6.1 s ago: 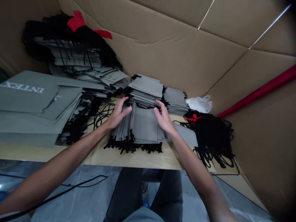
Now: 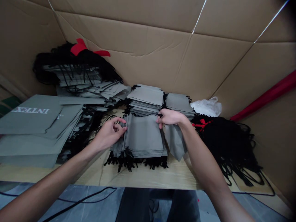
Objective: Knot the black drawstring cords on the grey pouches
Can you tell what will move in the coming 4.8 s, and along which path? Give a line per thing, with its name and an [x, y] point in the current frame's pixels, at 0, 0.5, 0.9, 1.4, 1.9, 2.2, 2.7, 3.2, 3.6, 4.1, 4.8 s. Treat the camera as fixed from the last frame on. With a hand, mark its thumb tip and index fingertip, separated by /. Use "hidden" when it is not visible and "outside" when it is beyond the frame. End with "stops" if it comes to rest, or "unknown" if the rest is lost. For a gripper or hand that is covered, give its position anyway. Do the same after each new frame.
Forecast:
left hand: [130, 127]/[126, 124] [129, 121]/[126, 122] [130, 129]/[128, 126] [131, 132]/[127, 125] [130, 132]/[131, 135] [130, 134]/[129, 138] [130, 136]/[128, 140] [130, 138]/[132, 138] [134, 138]/[132, 137] [134, 138]/[133, 137] [134, 135]/[135, 126]

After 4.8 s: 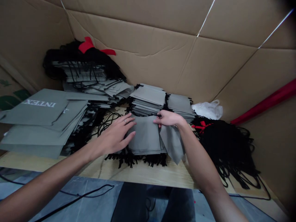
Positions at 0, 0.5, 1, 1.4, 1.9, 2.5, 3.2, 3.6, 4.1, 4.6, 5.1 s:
grey pouch with black drawstring: [173, 143] [170, 142] [172, 143] [178, 141] [177, 142] [172, 144] [179, 131] [177, 131] [188, 129] [208, 180] [199, 144]
grey pouch with black drawstring: [180, 103] [180, 103] [180, 103] [180, 103] [180, 103] [180, 103] [180, 103] [180, 101] [181, 96] [168, 114] [173, 105]
left hand: [135, 132]/[137, 124] [128, 136]/[131, 122] [127, 140]/[129, 123] [131, 139]/[129, 119] [134, 137]/[135, 122] [133, 140]/[135, 125] [160, 107]/[162, 104] [164, 93]/[166, 102] [164, 87]/[159, 102] [166, 102]/[159, 97] [159, 92]/[161, 79]
right hand: [152, 123]/[156, 124] [152, 126]/[158, 124] [152, 128]/[160, 127] [155, 127]/[163, 126] [157, 127]/[160, 127] [153, 129]/[156, 126] [170, 114]/[171, 110] [169, 113]/[170, 110] [181, 99]/[178, 94] [166, 151]/[157, 141] [191, 107]/[189, 110]

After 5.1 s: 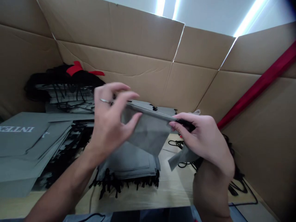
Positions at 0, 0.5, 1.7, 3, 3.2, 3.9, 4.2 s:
grey pouch with black drawstring: [181, 158] [169, 164] [175, 175] [162, 163] [166, 176] [165, 173] [163, 173]
grey pouch with black drawstring: [147, 129] [147, 142] [149, 150] [141, 144] [143, 145] [142, 168] [134, 169]
left hand: [141, 112]/[142, 103] [152, 125]/[157, 126] [153, 129]/[156, 129] [152, 132]/[159, 129] [154, 131]/[158, 134] [153, 138]/[155, 138] [151, 139]/[152, 142]
right hand: [170, 123]/[170, 126] [161, 128]/[157, 130] [163, 128]/[162, 130] [166, 130]/[162, 133] [166, 133]/[163, 135] [164, 137]/[160, 137] [162, 137]/[161, 140]

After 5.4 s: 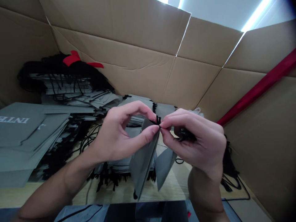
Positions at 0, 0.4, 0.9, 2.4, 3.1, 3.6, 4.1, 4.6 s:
grey pouch with black drawstring: [165, 166] [169, 176] [167, 167] [169, 163] hidden hidden hidden [202, 197]
grey pouch with black drawstring: [142, 160] [144, 150] [143, 153] [134, 166] [137, 166] [138, 168] [139, 167] [135, 171]
left hand: [159, 131]/[160, 125] [167, 133]/[162, 126] [163, 135]/[164, 132] [159, 137]/[159, 141] [160, 134]/[155, 140] [159, 138]/[157, 142] [161, 139]/[158, 144] [161, 140]/[155, 145]
right hand: [165, 130]/[163, 132] [158, 129]/[164, 125] [163, 123]/[165, 131] [161, 124]/[162, 128] unknown

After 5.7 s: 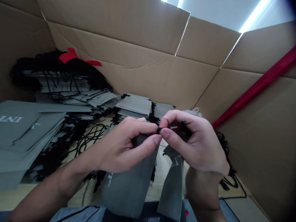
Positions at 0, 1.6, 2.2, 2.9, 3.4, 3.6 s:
grey pouch with black drawstring: [173, 184] [181, 183] [194, 191] [178, 177] [174, 170] [173, 167]
grey pouch with black drawstring: [129, 177] [122, 178] [127, 179] [137, 175] [141, 167] [141, 168]
right hand: [157, 130]/[162, 134] [155, 154]/[157, 146] [160, 162]/[163, 147] [158, 135]/[161, 129] [158, 134]/[162, 127] [161, 136]/[162, 132]

